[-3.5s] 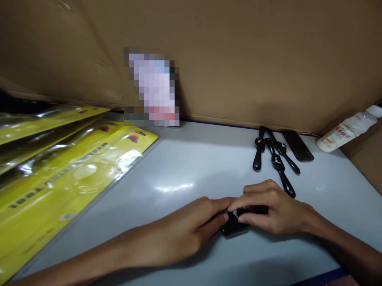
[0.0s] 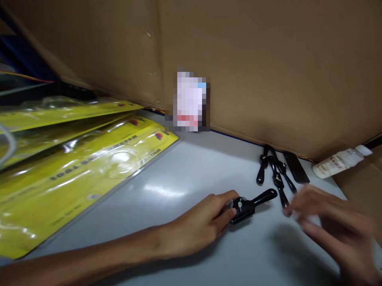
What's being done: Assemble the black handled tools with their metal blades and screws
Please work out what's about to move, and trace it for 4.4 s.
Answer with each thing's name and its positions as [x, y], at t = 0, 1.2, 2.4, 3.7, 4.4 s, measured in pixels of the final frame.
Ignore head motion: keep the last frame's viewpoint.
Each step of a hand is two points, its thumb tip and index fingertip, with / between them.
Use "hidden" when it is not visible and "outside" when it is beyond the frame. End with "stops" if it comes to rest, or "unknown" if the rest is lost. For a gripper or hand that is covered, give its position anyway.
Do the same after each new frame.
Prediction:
black two-handled spokeshave: [242, 210] [242, 211] [238, 199] [235, 169] [254, 176]
black two-handled spokeshave: [282, 168] [282, 168] [282, 168] [281, 169] [290, 164]
left hand: [243, 208]/[238, 219] [239, 210]/[237, 223] [236, 211]/[238, 196] [222, 186]/[229, 167] [231, 213]/[251, 183]
right hand: [283, 216]/[277, 211] [248, 216]/[248, 208] [271, 184]/[267, 180] [289, 184]/[289, 185] [290, 174]/[294, 181]

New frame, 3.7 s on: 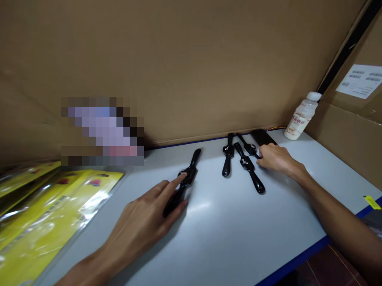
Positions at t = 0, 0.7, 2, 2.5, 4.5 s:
black two-handled spokeshave: [188, 176] [207, 174] [211, 170] [231, 152] [229, 150]
black two-handled spokeshave: [251, 149] [256, 140] [170, 176] [173, 176] [181, 178]
black two-handled spokeshave: [229, 151] [229, 151] [229, 151] [240, 148] [239, 147]
black two-handled spokeshave: [247, 164] [247, 164] [247, 164] [247, 155] [249, 147]
left hand: [181, 198]/[186, 175] [195, 221]/[204, 183] [166, 183]/[176, 190] [168, 186]/[178, 192] [175, 187]/[179, 198]
right hand: [260, 160]/[262, 161] [259, 150]/[264, 155] [209, 205]/[200, 179] [243, 163]/[246, 152] outside

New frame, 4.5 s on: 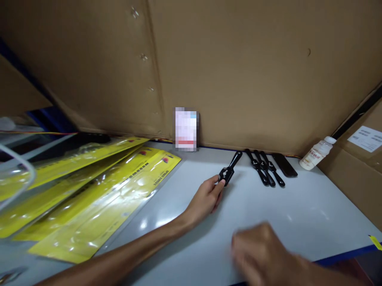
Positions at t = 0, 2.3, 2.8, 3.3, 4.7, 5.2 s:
black two-handled spokeshave: [226, 175] [232, 193] stops
left hand: [229, 179]/[225, 189] [230, 203]/[235, 179] [230, 201]/[234, 178] [230, 200]/[232, 179] [227, 196]/[227, 180] [226, 196]/[228, 180]

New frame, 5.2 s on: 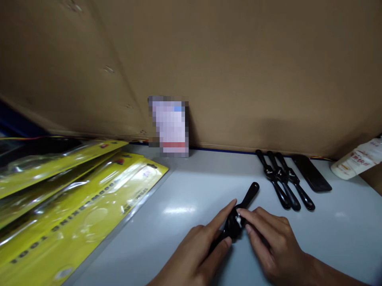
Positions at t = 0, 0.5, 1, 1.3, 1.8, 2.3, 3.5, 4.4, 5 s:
black two-handled spokeshave: [270, 174] [270, 174] [270, 174] [270, 174] [270, 174] [270, 174] [272, 175] [272, 167] [244, 228]
black two-handled spokeshave: [235, 222] [235, 219] [236, 227] [236, 223] [233, 218] [225, 203] [218, 185] [237, 193] [257, 189]
black cap plate: hidden hidden hidden hidden [248, 248] [248, 246] [252, 257] stops
left hand: [227, 235]/[232, 200] [227, 235]/[232, 200] [232, 240]/[237, 208] [235, 238]/[240, 207] [231, 231]/[233, 198] [221, 216]/[224, 190] [211, 202]/[214, 190] [219, 212]/[230, 193] [244, 240]/[231, 253]
right hand: [251, 226]/[236, 214] [244, 232]/[237, 225] [245, 235]/[233, 217] [244, 239]/[238, 222] [246, 256]/[244, 244] [256, 249]/[244, 246] [280, 185]/[283, 186] [287, 178]/[288, 185] [284, 204]/[273, 204]

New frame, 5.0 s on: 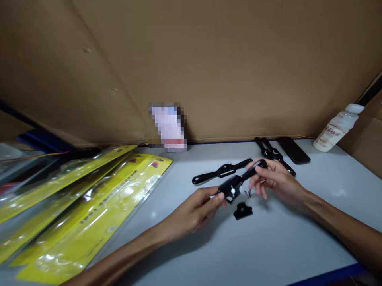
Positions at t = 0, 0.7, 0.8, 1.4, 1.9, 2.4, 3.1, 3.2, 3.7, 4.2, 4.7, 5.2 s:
black two-handled spokeshave: [230, 189] [210, 167] [212, 167] [233, 189] [239, 198] [239, 202] [227, 188] stops
left hand: [228, 193]/[223, 207] [209, 172]/[207, 189] [210, 173]/[209, 190] [223, 203]/[220, 210] [223, 210]/[222, 217] [227, 213]/[228, 216] [225, 196]/[221, 212] [225, 195]/[221, 212] [227, 197]/[218, 215] stops
right hand: [255, 166]/[251, 171] [223, 210]/[214, 183] [227, 203]/[218, 181] [236, 197]/[242, 205] [234, 200]/[231, 227] [239, 204]/[242, 220] [245, 202]/[229, 195] [242, 204]/[229, 196] [242, 206]/[231, 198] [245, 202]/[232, 194] [244, 204]/[230, 197] [246, 201]/[234, 194]

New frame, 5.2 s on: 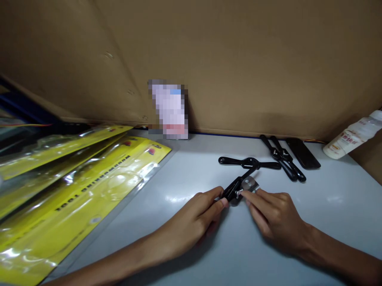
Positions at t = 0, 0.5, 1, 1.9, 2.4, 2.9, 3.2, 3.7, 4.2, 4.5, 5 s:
black two-handled spokeshave: [232, 190] [233, 190] [234, 189] [209, 156] [215, 160] [216, 159] [215, 158] [216, 158] [214, 156] [218, 155] [239, 152]
black two-handled spokeshave: [276, 154] [276, 154] [276, 154] [276, 154] [276, 154] [279, 154] [278, 154] [277, 154] [277, 152] [279, 152] [266, 160]
silver thumb screw: [239, 193] [240, 194] [240, 204] [258, 172] stops
left hand: [233, 199]/[220, 216] [233, 199]/[220, 215] [234, 200]/[220, 217] [207, 165]/[205, 168] [205, 168]/[211, 149] [204, 166]/[204, 155] [201, 165]/[197, 156] [199, 164]/[197, 163] [198, 166]/[194, 162] [197, 166]/[195, 159] [209, 167]/[212, 148]
right hand: [252, 204]/[238, 195] [251, 207]/[238, 202] [241, 207]/[245, 208] [265, 169]/[269, 178] [292, 148]/[290, 153] [284, 166]/[285, 166] [284, 167]/[283, 166] [279, 165]/[281, 166] [279, 163]/[282, 166] [280, 162]/[285, 170] [277, 167]/[284, 176]

